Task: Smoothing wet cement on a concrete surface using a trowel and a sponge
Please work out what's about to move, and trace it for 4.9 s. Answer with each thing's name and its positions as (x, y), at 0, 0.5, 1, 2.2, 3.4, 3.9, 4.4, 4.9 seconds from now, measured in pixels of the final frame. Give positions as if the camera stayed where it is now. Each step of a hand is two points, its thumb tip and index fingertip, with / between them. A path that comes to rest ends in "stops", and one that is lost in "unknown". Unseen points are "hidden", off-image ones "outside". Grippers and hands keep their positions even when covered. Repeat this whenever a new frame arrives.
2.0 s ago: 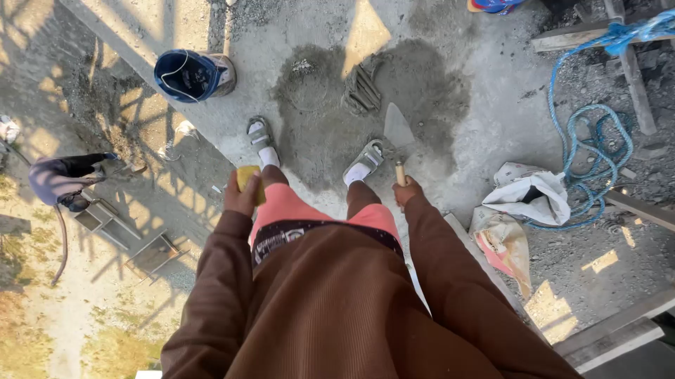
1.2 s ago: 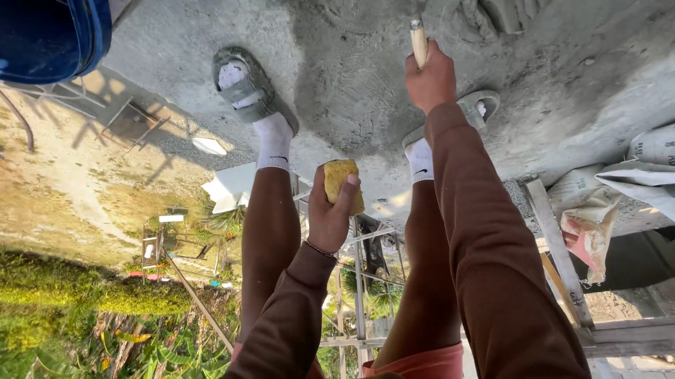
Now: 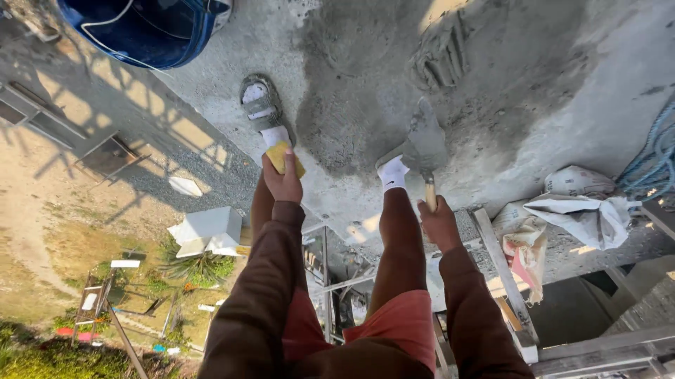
steel trowel with wooden handle: (427, 156) (507, 165) (542, 165) (587, 258) outside outside outside outside
yellow sponge: (284, 160) (230, 290) (211, 214) (313, 80) (474, 139) (492, 185) (510, 232) (494, 194)
left hand: (289, 149)/(280, 150) (245, 279)/(225, 286) (238, 197)/(196, 192) (356, 72)/(311, 54) (516, 124)/(467, 117) unknown
right hand: (422, 202)/(426, 205) (489, 199)/(487, 203) (516, 199)/(511, 196) (553, 263)/(536, 263) outside outside outside outside

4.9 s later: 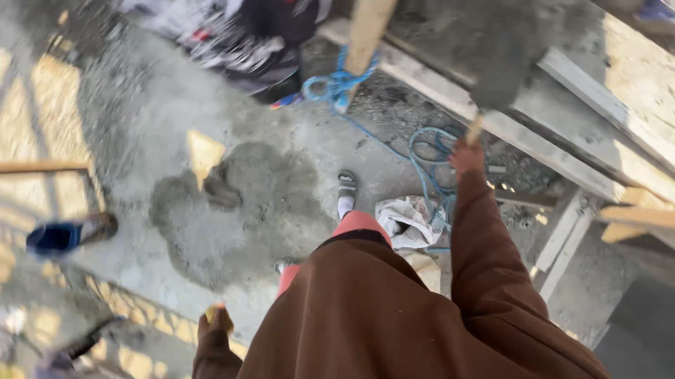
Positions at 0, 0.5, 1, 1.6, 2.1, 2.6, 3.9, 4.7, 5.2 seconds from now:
steel trowel with wooden handle: (489, 95) (405, 209) (306, 161) (259, 170) (255, 165) (309, 199) (319, 229) (319, 222) (321, 219)
yellow sponge: (214, 314) (235, 324) (239, 320) (225, 329) (238, 345) (173, 317) (286, 291) (277, 277) (277, 274)
left hand: (222, 306)/(217, 310) (233, 309)/(232, 318) (232, 308)/(235, 314) (215, 319)/(222, 325) (229, 334)/(233, 342) (171, 306)/(172, 312) (291, 283)/(288, 286) (280, 272)/(280, 274) (280, 269)/(281, 272)
right hand: (461, 140)/(462, 139) (397, 211)/(400, 216) (328, 190)/(333, 187) (282, 182)/(286, 184) (277, 188)/(285, 185) (320, 231)/(331, 226) (318, 253)/(323, 255) (317, 231)/(317, 230) (317, 224)/(318, 224)

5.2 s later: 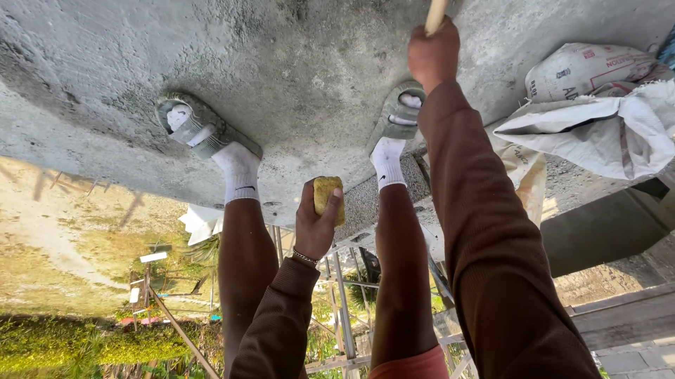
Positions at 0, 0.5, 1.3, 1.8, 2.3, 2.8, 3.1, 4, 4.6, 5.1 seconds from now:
steel trowel with wooden handle: (438, 11) outside outside outside outside outside hidden hidden outside (402, 12)
yellow sponge: (329, 200) (324, 192) (326, 181) (328, 176) (327, 169) (327, 177) (326, 180) (330, 171) (317, 168) (285, 164)
left hand: (337, 192)/(333, 187) (334, 184)/(328, 179) (339, 177)/(327, 169) (340, 173)/(330, 163) (343, 164)/(330, 154) (341, 167)/(331, 160) (337, 166)/(328, 159) (342, 162)/(331, 155) (326, 157)/(318, 149) (288, 158)/(284, 149)
right hand: (422, 28)/(422, 26) (406, 48)/(411, 40) (420, 37)/(424, 24) outside outside outside outside outside (405, 41)/(415, 22) (385, 31)/(394, 14)

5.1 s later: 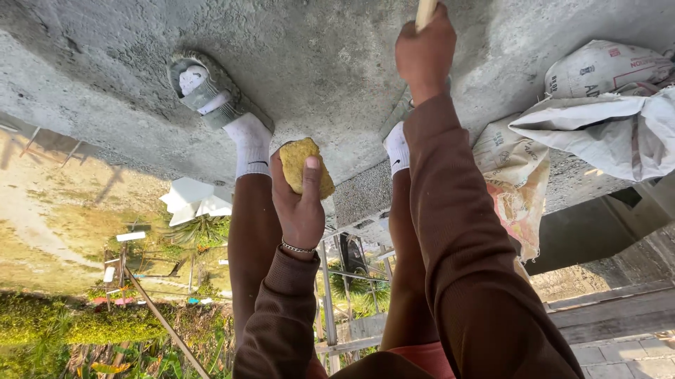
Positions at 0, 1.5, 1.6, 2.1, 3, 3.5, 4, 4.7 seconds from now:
steel trowel with wooden handle: (427, 9) (442, 41) (439, 40) (536, 67) (458, 84) (457, 110) (439, 103) (415, 70)
yellow sponge: (306, 168) (320, 170) (342, 167) (374, 154) (397, 139) (396, 137) (414, 134) (427, 131)
left hand: (310, 162)/(304, 152) (324, 161)/(319, 148) (341, 162)/(335, 147) (383, 146)/(371, 137) (410, 131)/(389, 115) (413, 124)/(388, 105) (430, 124)/(407, 108) (437, 124)/(424, 116)
right hand: (407, 28)/(418, 11) (405, 89)/(408, 85) (392, 91)/(397, 84) (480, 87)/(483, 89) (419, 123)/(421, 118) (415, 127)/(414, 126) (405, 125)/(407, 123) (389, 118)/(397, 106)

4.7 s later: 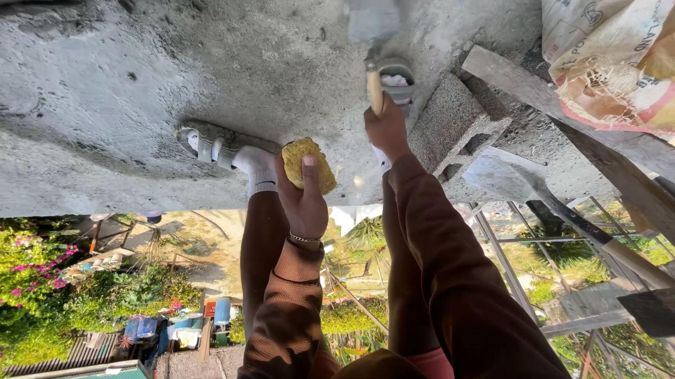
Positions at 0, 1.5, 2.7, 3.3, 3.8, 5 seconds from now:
steel trowel with wooden handle: (373, 44) outside hidden outside outside (307, 5)
yellow sponge: (308, 166) (292, 158) (291, 159) (273, 158) (263, 162) (247, 152)
left hand: (308, 159)/(306, 149) (285, 155)/(290, 138) (282, 150)/(288, 140) (261, 155)/(268, 139) (249, 160)/(257, 142) (229, 158)/(237, 136)
right hand: (372, 110)/(377, 91) (409, 34)/(411, 16) outside (376, 4)/outside outside (316, 64)/(319, 38)

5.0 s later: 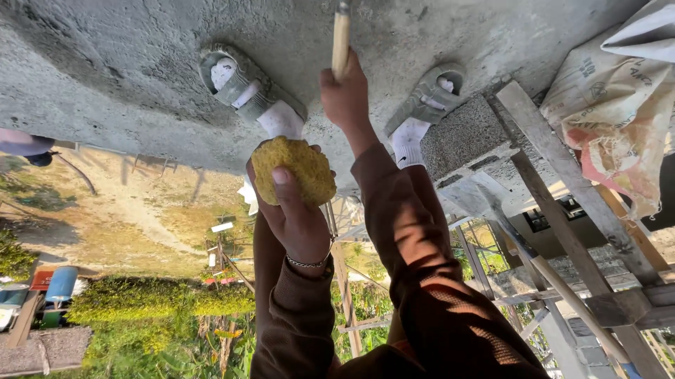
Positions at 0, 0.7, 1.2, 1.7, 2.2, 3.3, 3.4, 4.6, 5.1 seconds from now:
steel trowel with wooden handle: (343, 13) outside (425, 10) (338, 17) outside outside outside (310, 47) (284, 60)
yellow sponge: (293, 172) (306, 162) (309, 158) (324, 161) (322, 151) (350, 159) (350, 168) (294, 184) (280, 184)
left hand: (275, 176)/(276, 146) (293, 158)/(296, 132) (296, 152)/(295, 125) (309, 159)/(302, 127) (310, 147)/(309, 122) (344, 157)/(339, 146) (345, 164)/(341, 154) (287, 177)/(292, 163) (272, 182)/(272, 165)
right hand: (332, 76)/(342, 50) outside (386, 90)/(393, 78) (323, 98)/(340, 81) (300, 41)/(312, 22) (403, 120)/(421, 90) (413, 123)/(426, 90) (348, 35)/(386, 18) (317, 60)/(346, 56)

